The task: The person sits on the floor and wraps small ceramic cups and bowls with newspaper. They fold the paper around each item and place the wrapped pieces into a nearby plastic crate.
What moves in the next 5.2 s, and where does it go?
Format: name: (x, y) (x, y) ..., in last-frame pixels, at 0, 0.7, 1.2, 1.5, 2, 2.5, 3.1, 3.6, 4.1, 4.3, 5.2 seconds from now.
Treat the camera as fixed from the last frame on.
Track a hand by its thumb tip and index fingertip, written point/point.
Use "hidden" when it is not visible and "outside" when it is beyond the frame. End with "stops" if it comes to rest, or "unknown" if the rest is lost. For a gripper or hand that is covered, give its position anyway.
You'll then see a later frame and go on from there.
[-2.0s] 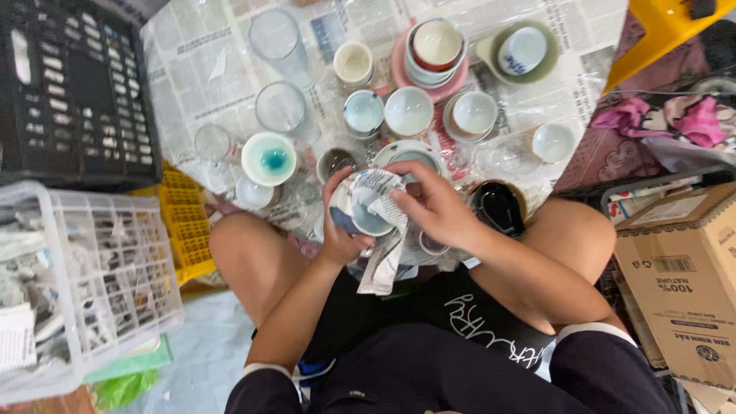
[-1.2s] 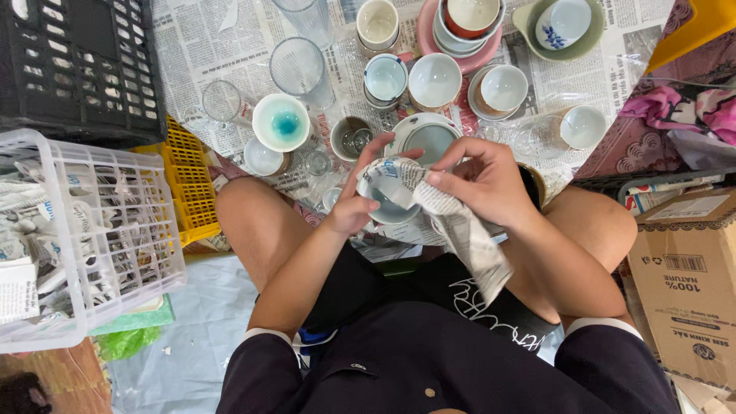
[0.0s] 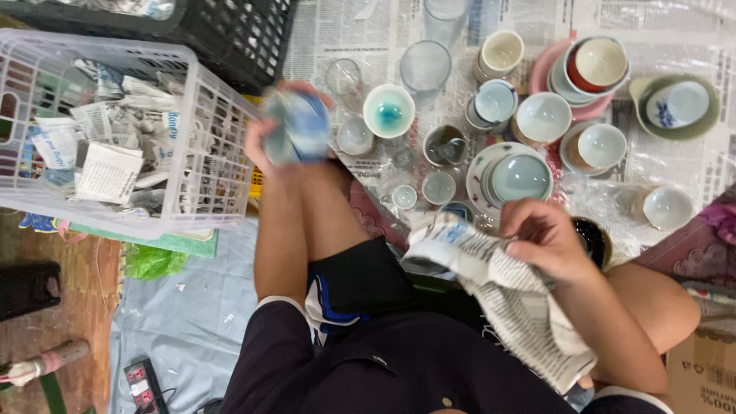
blue and white ceramic mug: (296, 127) (332, 46) (334, 50) stops
newspaper sheet with blue headlines: (506, 287) (436, 270) (453, 221) (474, 205) (567, 295) (579, 328) (491, 288) (482, 297) (500, 284) (498, 274) (506, 293)
left hand: (266, 121)/(299, 88) (312, 31)/(312, 25) (318, 35)/(313, 22) (401, 117)/(409, 77) (544, 306)/(562, 269) (534, 328)/(569, 308) (465, 259)/(479, 245) (451, 260)/(465, 237) (474, 271)/(477, 261) (475, 273)/(479, 261) (443, 253)/(467, 258)
right hand: (510, 249)/(511, 236) (446, 245)/(450, 235) (481, 205)/(486, 195) (513, 206)/(522, 201) (510, 307)/(578, 266) (524, 323)/(608, 281) (531, 283)/(555, 261) (524, 276)/(534, 267) (561, 272)/(578, 262) (577, 264)/(577, 259) (570, 269)/(566, 272)

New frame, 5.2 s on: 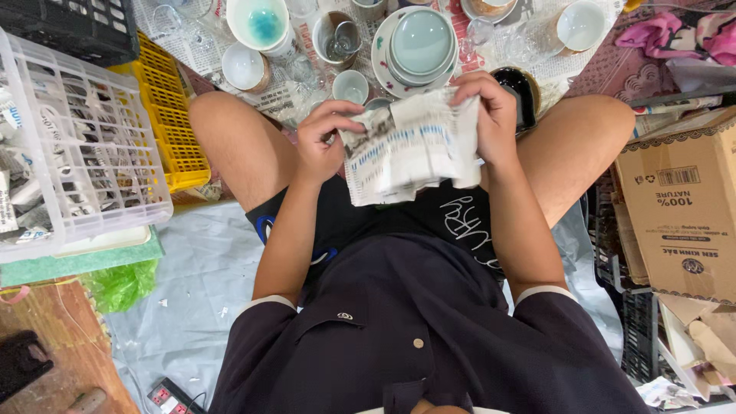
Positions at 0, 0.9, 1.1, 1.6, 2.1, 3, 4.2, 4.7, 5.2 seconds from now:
newspaper sheet with blue headlines: (411, 147) (396, 164) (401, 158) (399, 147) (410, 159) (383, 130) (397, 142) (395, 165) (398, 144)
left hand: (339, 135)/(359, 127) (354, 121)/(366, 102) (371, 142)/(372, 111) (386, 155)/(385, 138) (382, 143)/(379, 134) (359, 124)/(359, 117) (344, 136)/(360, 133) (382, 161)/(378, 123) (368, 133)/(366, 127)
right hand: (460, 97)/(456, 101) (430, 123)/(444, 117) (427, 123)/(444, 115) (408, 152)/(429, 98) (438, 116)/(436, 110) (403, 134)/(414, 109) (434, 127)/(431, 129) (424, 147)/(413, 140) (429, 118)/(434, 97)

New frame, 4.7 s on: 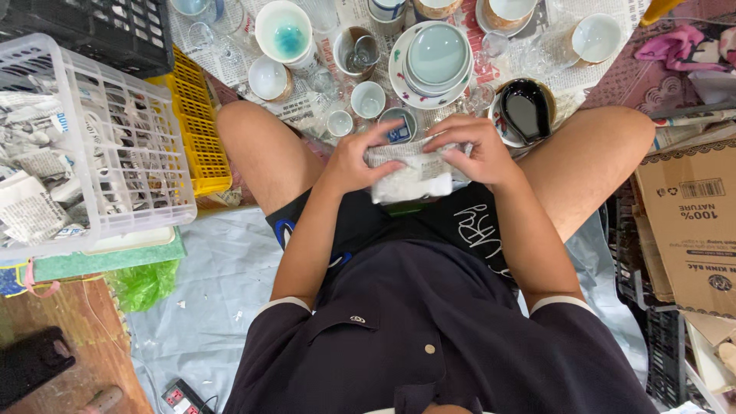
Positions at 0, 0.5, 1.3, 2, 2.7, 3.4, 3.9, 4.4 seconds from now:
newspaper sheet with blue headlines: (411, 171) (414, 151) (402, 132) (409, 156) (402, 148) (399, 156) (402, 141) (405, 137)
left hand: (397, 168)/(395, 131) (385, 141)/(382, 136) (390, 141)/(390, 133) (372, 148)/(388, 145) (365, 142)/(369, 113) (379, 135)/(381, 130) (387, 141)/(389, 131) (369, 144)/(378, 149)
right hand: (439, 154)/(428, 148) (444, 127)/(449, 106) (412, 144)/(415, 131) (419, 143)/(418, 137) (422, 141)/(417, 133) (409, 154)/(409, 141) (419, 141)/(417, 128) (447, 139)/(415, 135)

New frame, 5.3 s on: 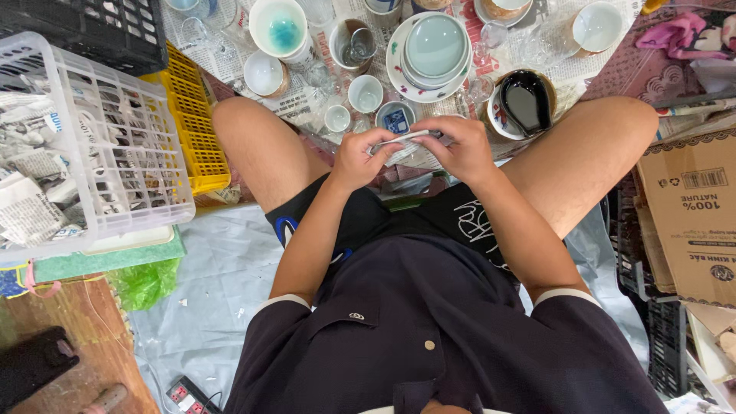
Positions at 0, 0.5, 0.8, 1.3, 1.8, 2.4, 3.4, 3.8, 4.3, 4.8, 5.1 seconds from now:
newspaper sheet with blue headlines: (404, 139) (416, 145) (418, 153) (406, 156) (403, 148) (369, 172) hidden hidden hidden hidden hidden
left hand: (399, 147)/(398, 140) (403, 161)/(400, 150) (399, 163)/(404, 153) (402, 159)/(391, 146) (395, 149)/(391, 145) (353, 176)/(347, 170) (99, 186)/(109, 194) (134, 175)/(132, 168) outside outside outside
right hand: (418, 139)/(417, 125) (417, 142)/(411, 131) (409, 172)/(409, 129) (398, 180)/(398, 141) (404, 153)/(403, 135) (376, 177)/(370, 159) (314, 256)/(291, 234) (316, 234)/(295, 214) outside outside outside

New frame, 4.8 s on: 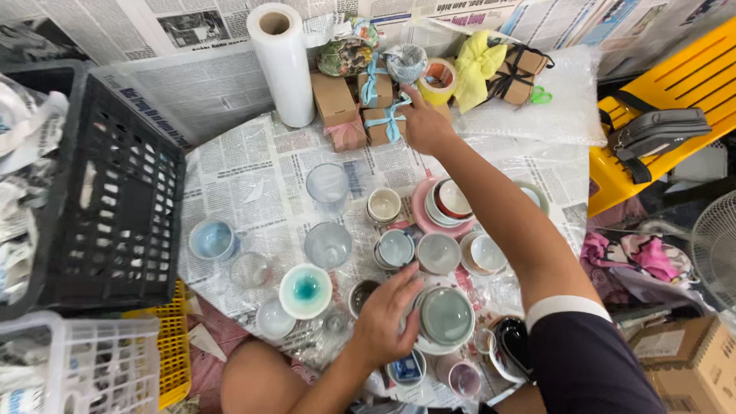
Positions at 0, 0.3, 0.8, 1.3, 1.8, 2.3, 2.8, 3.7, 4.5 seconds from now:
newspaper sheet with light blue text box: (405, 62) (409, 60) (408, 83) outside outside outside outside outside outside
left hand: (416, 312)/(418, 281) (412, 311)/(412, 277) (413, 309)/(419, 279) outside/(429, 375) outside outside outside outside/(374, 411) outside
right hand: (409, 127)/(395, 112) (411, 97)/(410, 86) (429, 126)/(413, 118) outside outside outside outside outside outside

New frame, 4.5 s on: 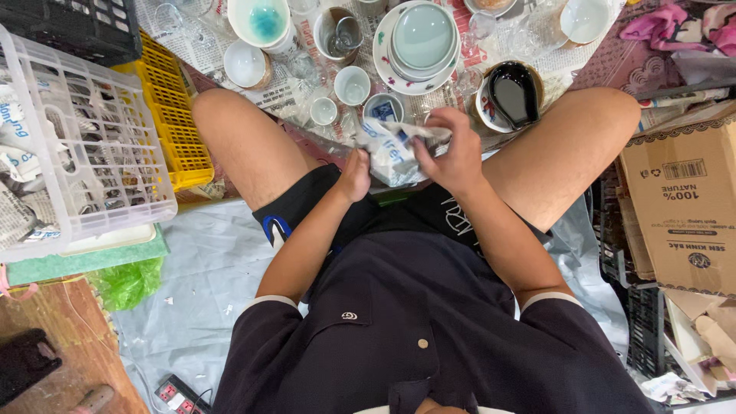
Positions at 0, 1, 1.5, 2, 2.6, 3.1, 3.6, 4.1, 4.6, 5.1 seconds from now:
newspaper sheet with light blue text box: (397, 151) (352, 160) (416, 129) (425, 148) (410, 149) (380, 179) (365, 111) (392, 137) (390, 137) (402, 143)
blue and white checkered teacup: hidden (433, 153) outside outside outside outside outside outside outside hidden
left hand: (361, 149)/(381, 132) (337, 131)/(359, 120) (376, 99)/(394, 99) (391, 92)/(410, 100) (388, 102)/(392, 111) (362, 112)/(378, 132) (345, 124)/(347, 99) (363, 123)/(355, 107) (340, 97)/(338, 108) (358, 118)/(361, 109)
right hand: (414, 139)/(439, 104) (424, 161)/(420, 127) outside outside outside (412, 171)/(401, 123) (420, 131)/(434, 89) (426, 129)/(437, 100) (448, 99)/(452, 92) (442, 102)/(450, 90)

